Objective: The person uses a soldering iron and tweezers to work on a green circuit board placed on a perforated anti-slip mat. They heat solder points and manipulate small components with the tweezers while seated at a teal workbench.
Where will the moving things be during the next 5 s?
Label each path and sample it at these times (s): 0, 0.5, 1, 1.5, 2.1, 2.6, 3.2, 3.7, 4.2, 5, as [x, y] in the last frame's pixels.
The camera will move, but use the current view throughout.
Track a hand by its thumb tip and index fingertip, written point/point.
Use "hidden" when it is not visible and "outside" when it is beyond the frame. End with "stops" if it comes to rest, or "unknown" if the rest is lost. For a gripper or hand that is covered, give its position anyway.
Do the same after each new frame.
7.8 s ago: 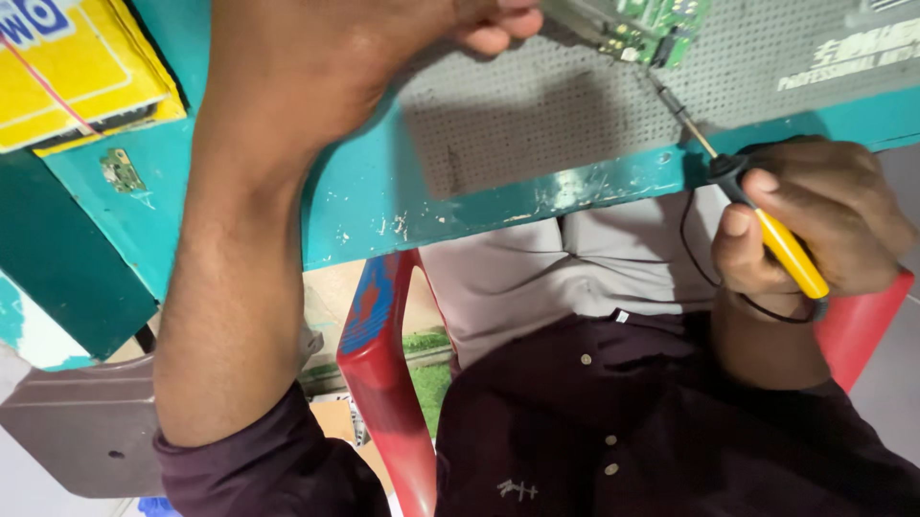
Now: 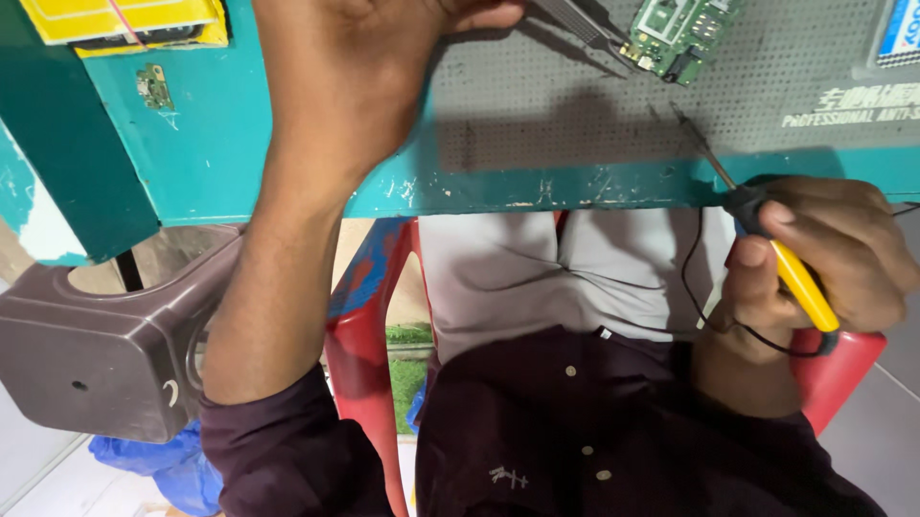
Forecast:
yellow and black soldering iron: [749, 208] [767, 214] [755, 216] [745, 218] [796, 194] [796, 189] [790, 176] [788, 172] [775, 170] [854, 177]
metal tweezers: hidden [546, 22] [554, 27] [546, 41] [533, 32] [526, 27] [526, 31] [519, 36] [508, 37] [480, 112]
right hand: [742, 246]/[774, 215] [760, 258]/[806, 219] [751, 250]/[793, 220] [742, 250]/[784, 220] [782, 230]/[829, 200] [787, 212]/[821, 186] [786, 199]/[818, 175] [786, 197]/[810, 173] [775, 196]/[802, 175] [859, 212]/[837, 212]

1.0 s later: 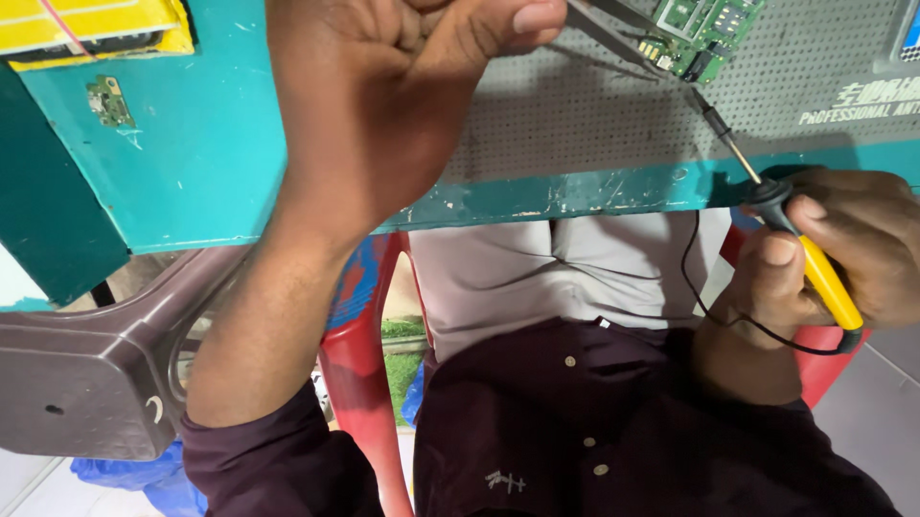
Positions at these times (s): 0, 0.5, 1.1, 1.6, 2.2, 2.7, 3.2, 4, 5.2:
yellow and black soldering iron: [772, 201] [762, 204] [808, 175] [807, 168] [803, 156] [802, 153] [789, 151] [865, 155] [886, 160]
metal tweezers: [578, 7] [566, 22] [552, 12] [544, 7] [546, 13] [535, 17] [523, 19] [497, 109] [543, 193]
left hand: [523, 16]/[533, 22] [520, 3]/[514, 22] [509, 3]/[521, 18] [523, 6]/[530, 13] [513, 7]/[525, 36] [509, 21]/[507, 42] [500, 27]/[486, 9] [490, 100]/[456, 82] [540, 236]/[490, 222]
right hand: [768, 238]/[812, 204] [759, 238]/[802, 205] [793, 213]/[842, 180] [799, 194]/[832, 164] [799, 180]/[831, 154] [801, 180]/[824, 153] [790, 179]/[816, 154] [872, 191]/[845, 190] [891, 198]/[839, 209]

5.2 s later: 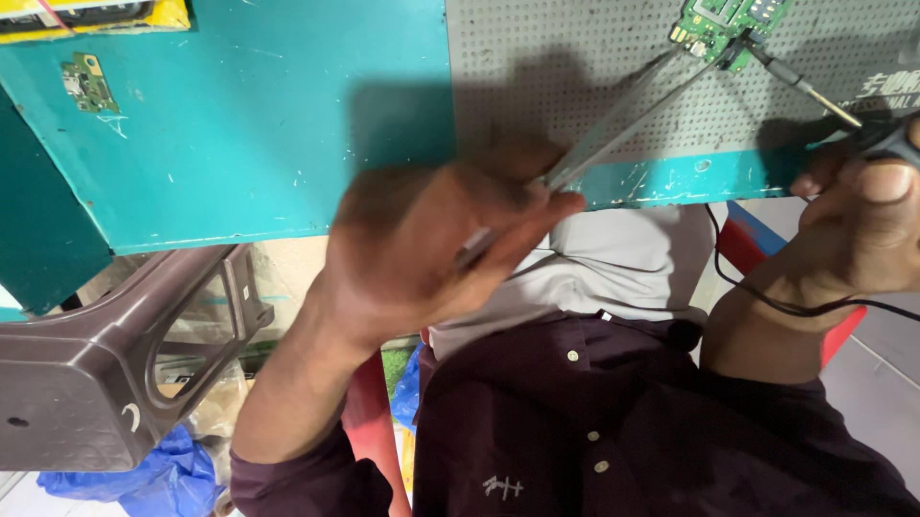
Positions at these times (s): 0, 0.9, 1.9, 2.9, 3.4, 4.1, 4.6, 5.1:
yellow and black soldering iron: [888, 142] [891, 142] [899, 145] [892, 140] [886, 145] [889, 147] [906, 122] [898, 135]
metal tweezers: [578, 167] [589, 217] [572, 201] [538, 113] [518, 105] [555, 152] [582, 187] [592, 188]
left hand: [571, 211]/[526, 196] [575, 254]/[538, 255] [566, 227]/[524, 220] [522, 134]/[486, 124] [493, 134]/[454, 141] [528, 183]/[483, 177] [576, 232]/[536, 260] [578, 229]/[547, 253]
right hand: [893, 179]/[840, 191] [891, 179]/[846, 187] [900, 184]/[850, 195] [895, 172]/[839, 194] [894, 182]/[847, 198] [899, 191]/[840, 200] outside/[870, 199] [909, 177]/[853, 191]

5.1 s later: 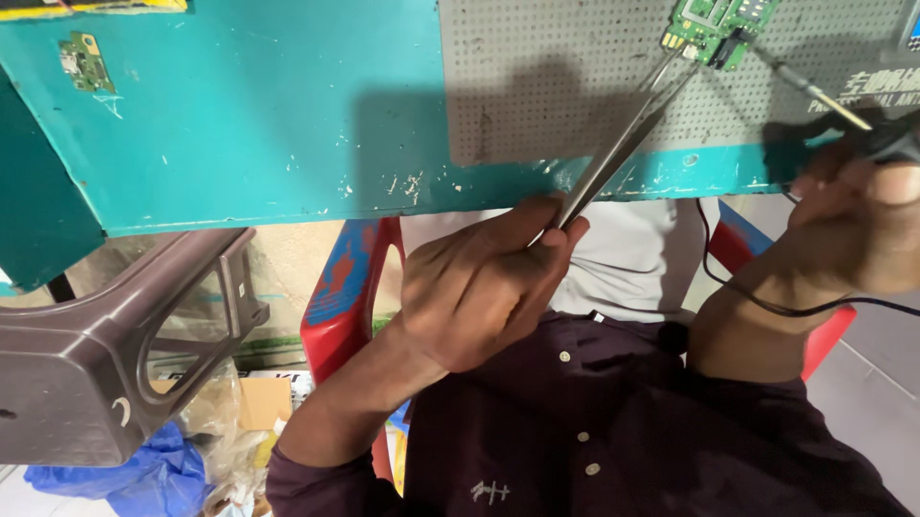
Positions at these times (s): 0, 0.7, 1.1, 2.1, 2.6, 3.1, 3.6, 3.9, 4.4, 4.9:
yellow and black soldering iron: [894, 142] [894, 125] [887, 123] [869, 102] [870, 102] [879, 86] [909, 66] outside outside outside
green circuit board with SIM slot: [719, 20] [720, 9] [714, 10] [707, 8] [705, 8] [708, 4] outside outside outside outside
left hand: [573, 226]/[541, 248] [576, 230]/[554, 235] [578, 233]/[555, 232] [574, 222]/[551, 231] [570, 220]/[549, 231] [577, 221]/[548, 228] [577, 221]/[554, 219] [580, 220]/[556, 215] stops
right hand: [905, 184]/[849, 197] [901, 149]/[907, 130] [883, 150]/[910, 123] [855, 136]/[889, 113] [863, 131]/[885, 114] [878, 119]/[893, 111] [909, 95]/[917, 99] outside outside outside

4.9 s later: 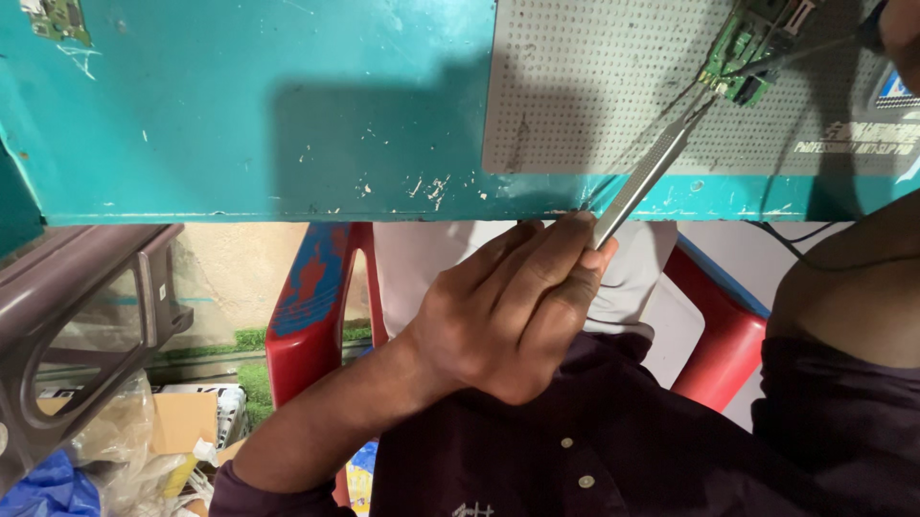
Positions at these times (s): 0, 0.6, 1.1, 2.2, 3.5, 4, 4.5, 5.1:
yellow and black soldering iron: [873, 33] [888, 26] [899, 27] [879, 65] [816, 126] stops
metal tweezers: [618, 210] [618, 211] [617, 209] [615, 203] [602, 203] stops
left hand: [591, 246]/[578, 241] [592, 247]/[577, 246] [596, 241]/[573, 243] [588, 233]/[568, 252] stops
right hand: [877, 48]/[859, 64] [881, 43]/[862, 65] [887, 57]/[871, 81] [883, 61]/[868, 91] [865, 147]/[828, 147] [852, 138]/[833, 138] [852, 139]/[832, 137] [843, 141]/[826, 140]

